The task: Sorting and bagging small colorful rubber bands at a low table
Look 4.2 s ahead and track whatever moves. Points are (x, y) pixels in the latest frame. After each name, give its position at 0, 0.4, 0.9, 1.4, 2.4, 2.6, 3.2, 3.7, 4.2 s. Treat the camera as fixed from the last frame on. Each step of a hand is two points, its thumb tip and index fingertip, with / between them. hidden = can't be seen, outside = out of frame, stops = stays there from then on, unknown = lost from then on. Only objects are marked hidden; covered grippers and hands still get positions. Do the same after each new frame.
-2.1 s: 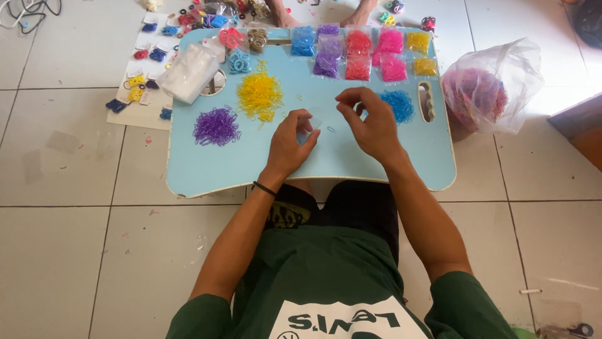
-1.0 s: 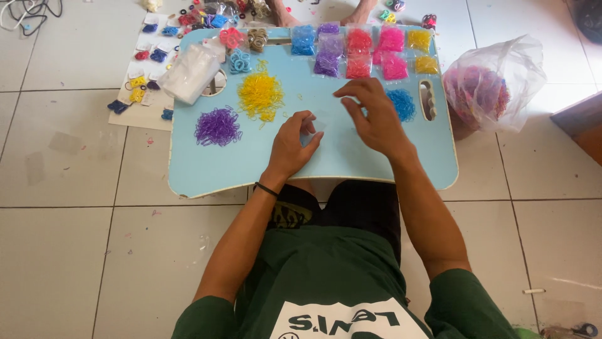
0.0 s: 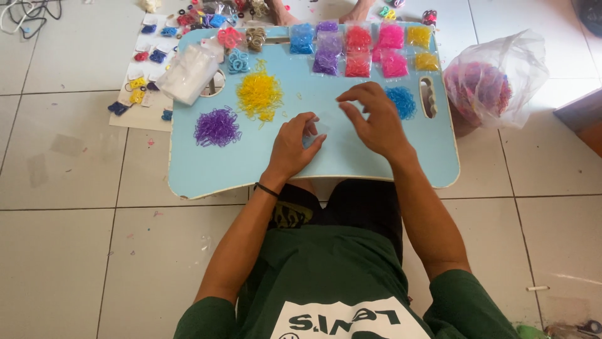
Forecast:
pinch of blue rubber bands: hidden hidden (395, 98) (363, 103) (321, 125) hidden hidden hidden hidden
right hand: (341, 103)/(338, 101) (389, 107)/(392, 99) (397, 94)/(396, 93) (363, 103)/(366, 98) (327, 118)/(323, 114) (330, 119)/(324, 117) (315, 156)/(309, 151) (385, 105)/(389, 99) (396, 96)/(395, 94)

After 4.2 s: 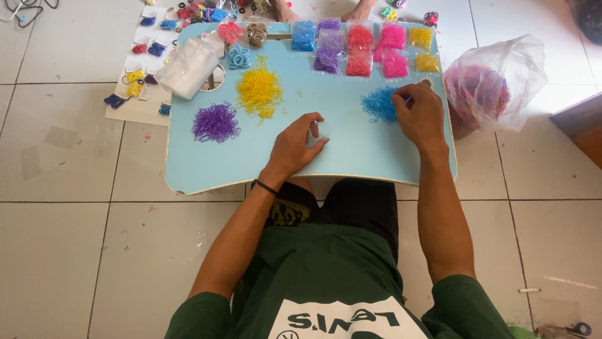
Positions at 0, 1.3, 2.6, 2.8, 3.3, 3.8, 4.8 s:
small clear plastic bag: (318, 134) (312, 136) (320, 127) (318, 126) (316, 130) (322, 132) (324, 123)
left hand: (324, 141)/(321, 120) (326, 144)/(321, 118) (308, 122)/(311, 120) (310, 122)/(312, 120) (315, 122)/(319, 121) (320, 134)/(319, 125) (317, 132)/(318, 115)
right hand: (396, 96)/(396, 94) (311, 146)/(314, 148) (326, 139)/(321, 130) (326, 139)/(319, 133) (323, 139)/(316, 124) (333, 127)/(329, 123) (383, 90)/(385, 90)

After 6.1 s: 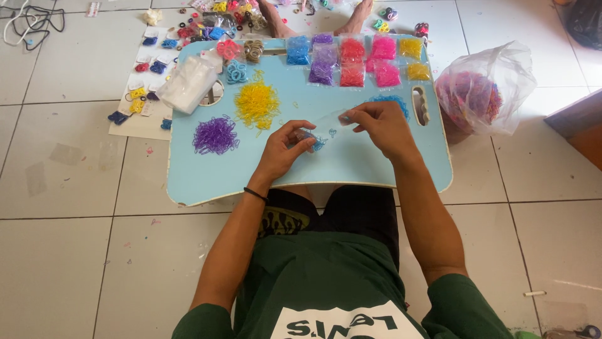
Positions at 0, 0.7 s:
right hand: (346, 111)/(342, 115) (322, 134)/(316, 135)

